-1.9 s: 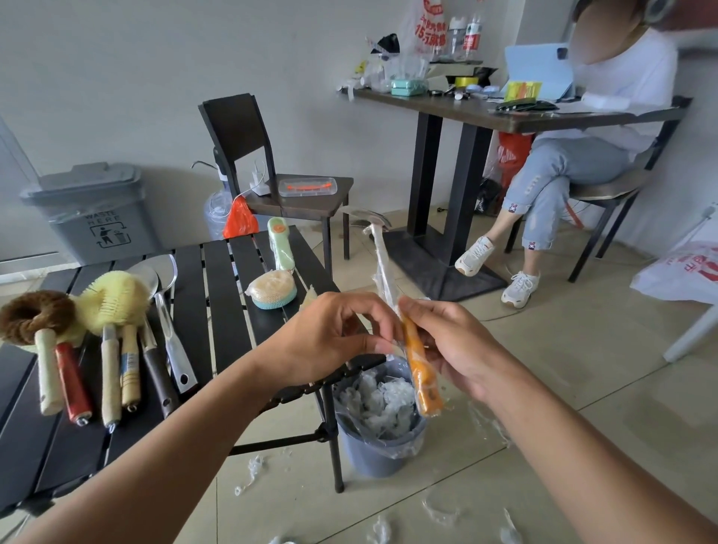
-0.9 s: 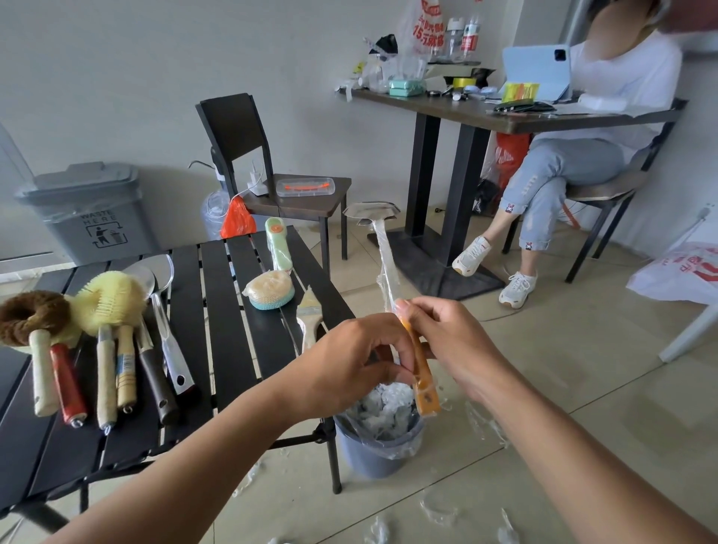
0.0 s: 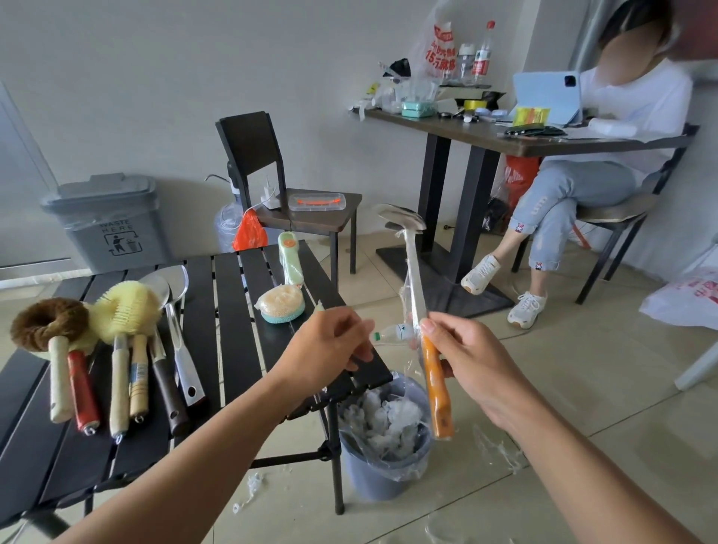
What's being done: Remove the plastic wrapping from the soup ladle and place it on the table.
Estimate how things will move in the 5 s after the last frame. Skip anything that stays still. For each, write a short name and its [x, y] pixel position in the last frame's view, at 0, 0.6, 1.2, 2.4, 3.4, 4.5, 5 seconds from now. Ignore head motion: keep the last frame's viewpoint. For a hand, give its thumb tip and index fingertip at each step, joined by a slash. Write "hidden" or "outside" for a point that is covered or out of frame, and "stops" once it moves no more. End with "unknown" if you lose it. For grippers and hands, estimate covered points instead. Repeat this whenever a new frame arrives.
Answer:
bundled steel ladles with orange handle: [421, 320] [379, 334] [376, 331] [406, 326] [425, 313] [450, 292] [445, 295]
clear plastic wrap: [411, 316] [371, 326] [367, 329] [395, 315] [417, 321] [437, 310] [427, 302]
left hand: [369, 321]/[366, 345] [353, 288]/[350, 305] [341, 302]/[341, 307] [401, 333]/[404, 349] [409, 350]/[411, 363] [392, 397]/[388, 399] [363, 357]/[374, 345]
right hand: [423, 314]/[408, 322] [395, 341]/[378, 336] [386, 345]/[366, 354] [410, 329]/[395, 334] [410, 320]/[415, 327] [436, 308]/[432, 303] [434, 312]/[420, 301]

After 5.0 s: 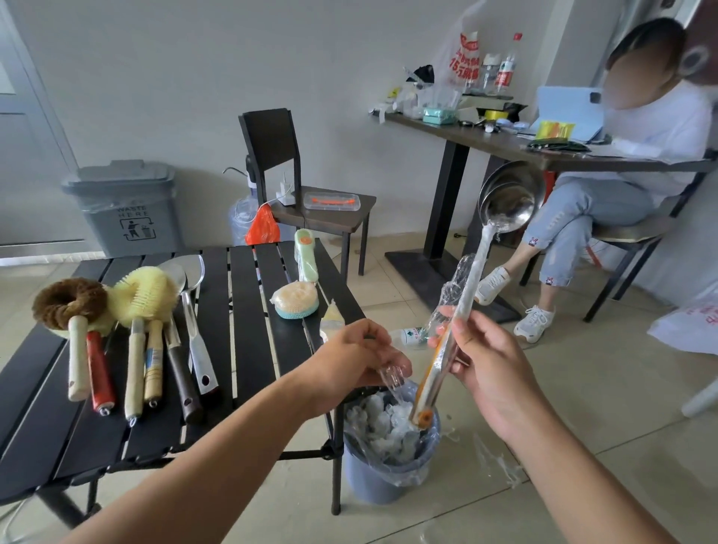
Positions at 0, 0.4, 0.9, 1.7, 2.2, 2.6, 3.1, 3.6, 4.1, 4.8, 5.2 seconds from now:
bundled steel ladles with orange handle: [466, 303] [441, 312] [439, 330] [464, 337] [458, 340] [436, 348] [423, 346] [412, 356] [411, 362] [410, 349] [417, 340]
clear plastic wrap: [447, 308] [429, 312] [416, 330] [421, 350] [414, 352] [399, 379] [387, 404] [381, 408] [382, 412] [375, 411] [372, 403]
left hand: [379, 359]/[390, 348] [429, 316]/[417, 349] [394, 318]/[393, 340] [402, 323]/[391, 342] [394, 323]/[370, 342] [420, 312]/[418, 328] [407, 314]/[395, 334] [389, 315]/[388, 324] [410, 316]/[399, 337] [388, 305]/[376, 315] [391, 303]/[375, 308]
right hand: [453, 320]/[439, 307] [435, 327]/[417, 316] [410, 349]/[413, 333] [431, 352]/[436, 342] [421, 345]/[433, 345] [396, 369]/[404, 346] [390, 378]/[397, 363] [382, 367]/[393, 362] [379, 383]/[387, 364] [397, 368]/[391, 356] [406, 363]/[397, 351]

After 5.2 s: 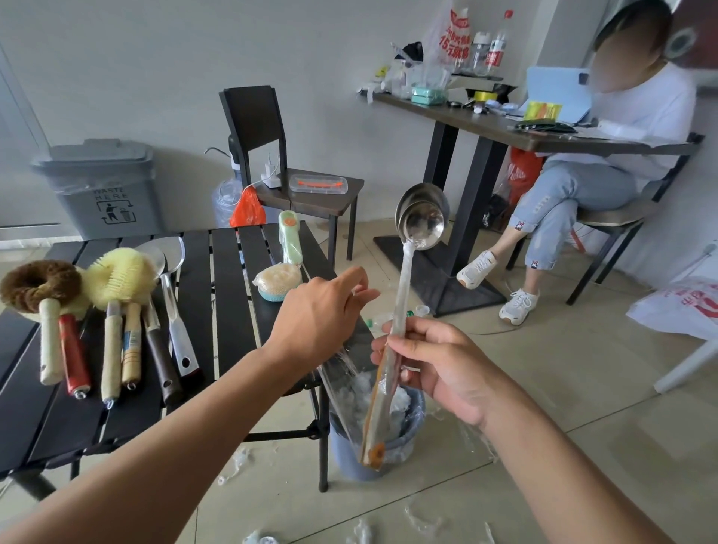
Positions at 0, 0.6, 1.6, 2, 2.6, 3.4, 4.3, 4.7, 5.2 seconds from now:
bundled steel ladles with orange handle: [399, 320] [408, 327] [419, 337] [398, 345] [389, 330] [391, 333] [404, 335] [428, 313] [418, 326]
clear plastic wrap: [353, 381] [343, 378] [342, 384] [356, 394] [349, 382] [351, 381] [356, 392] [351, 389] [333, 381]
left hand: [373, 282]/[358, 288] [370, 282]/[353, 284] [360, 263]/[361, 308] [413, 304]/[389, 332] [377, 282]/[350, 308] [392, 338]/[335, 339] [386, 293]/[361, 317] [384, 302]/[353, 311] [347, 283]/[316, 300]
right hand: [388, 342]/[380, 330] [377, 339]/[385, 336] [393, 357]/[400, 339] [375, 379]/[373, 361] [372, 358]/[367, 347] [377, 349]/[375, 335] [371, 346]/[380, 341] [389, 329]/[401, 324] [399, 351]/[401, 329]

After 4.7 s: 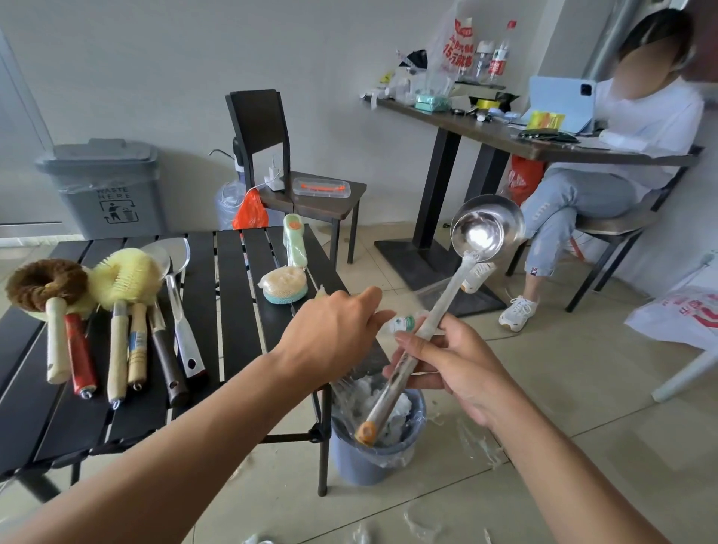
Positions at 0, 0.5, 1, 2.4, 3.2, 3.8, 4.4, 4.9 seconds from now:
bundled steel ladles with orange handle: [434, 319] [425, 332] [425, 326] [423, 320] [419, 331] [409, 343] [413, 336] [422, 335]
clear plastic wrap: [357, 393] [340, 384] [345, 373] [355, 358] [364, 374] [395, 326] [377, 326] [384, 324]
left hand: [391, 306]/[360, 315] [354, 287]/[324, 303] [337, 269]/[313, 288] [316, 275]/[332, 293] [386, 315]/[366, 334] [406, 301]/[378, 336] [367, 285]/[342, 321] [359, 291]/[347, 324]
right hand: [396, 333]/[406, 329] [406, 356]/[407, 333] [406, 350]/[408, 329] [402, 339]/[401, 330] [394, 344]/[400, 319] [393, 323]/[389, 338] [392, 321]/[394, 333] [406, 316]/[407, 332]

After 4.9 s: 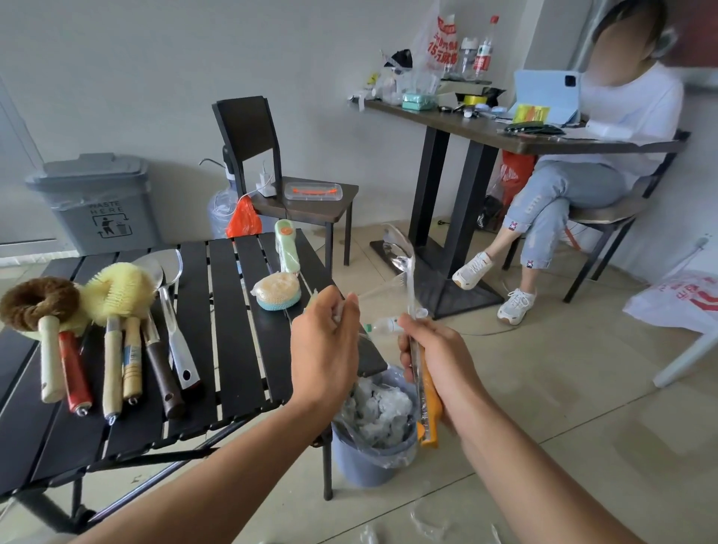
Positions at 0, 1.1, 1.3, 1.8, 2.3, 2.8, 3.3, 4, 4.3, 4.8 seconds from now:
bundled steel ladles with orange handle: [414, 334] [399, 328] [397, 330] [399, 333] [415, 327] [416, 317] [383, 333] [397, 330] [401, 342] [410, 337]
clear plastic wrap: [376, 325] [370, 345] [367, 349] [360, 357] [359, 337] [358, 354] [362, 356] [367, 358] [360, 356] [359, 357]
left hand: [348, 293]/[338, 327] [368, 306]/[372, 345] [347, 312]/[364, 324] [343, 295]/[360, 306] [358, 293]/[367, 312] [362, 297]/[344, 336] [331, 316]/[351, 325] [357, 283]/[354, 326] [357, 289]/[350, 326] [348, 281]/[340, 324]
right hand: [398, 315]/[400, 332] [378, 324]/[382, 337] [389, 324]/[384, 340] [370, 326]/[372, 333] [398, 321]/[394, 333] [401, 315]/[392, 329] [377, 327]/[364, 344] [382, 312]/[385, 337] [394, 313]/[381, 337] [408, 306]/[389, 327]

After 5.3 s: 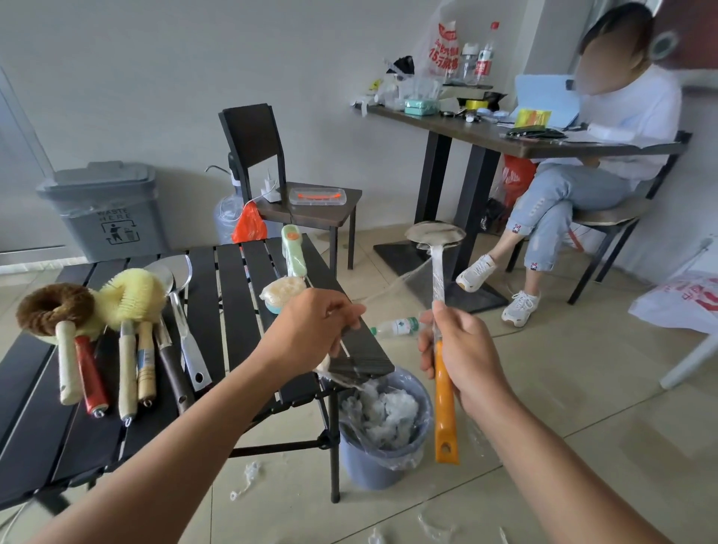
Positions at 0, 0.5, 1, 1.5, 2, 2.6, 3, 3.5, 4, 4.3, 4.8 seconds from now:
bundled steel ladles with orange handle: [440, 334] [393, 344] [397, 347] [393, 347] [399, 329] [400, 370] [386, 371] [397, 360] [400, 357] [405, 346] [413, 343]
clear plastic wrap: [359, 342] [368, 355] [370, 355] [366, 372] [357, 368] [355, 382] [351, 371] [352, 364] [354, 380] [349, 374] [347, 368]
left hand: [360, 301]/[352, 330] [373, 305]/[378, 333] [362, 299]/[360, 324] [349, 305]/[365, 313] [359, 277]/[343, 313] [341, 304]/[360, 309] [346, 279]/[332, 318] [327, 275]/[331, 310] [328, 299]/[341, 315] [329, 284]/[343, 300] [326, 276]/[324, 303]
right hand: [435, 299]/[420, 322] [379, 321]/[382, 351] [385, 317]/[382, 336] [395, 318]/[377, 337] [390, 311]/[383, 332] [398, 340]/[380, 354] [364, 334]/[368, 356] [380, 322]/[385, 351] [391, 320]/[369, 340] [400, 312]/[379, 333] [397, 319]/[392, 337]

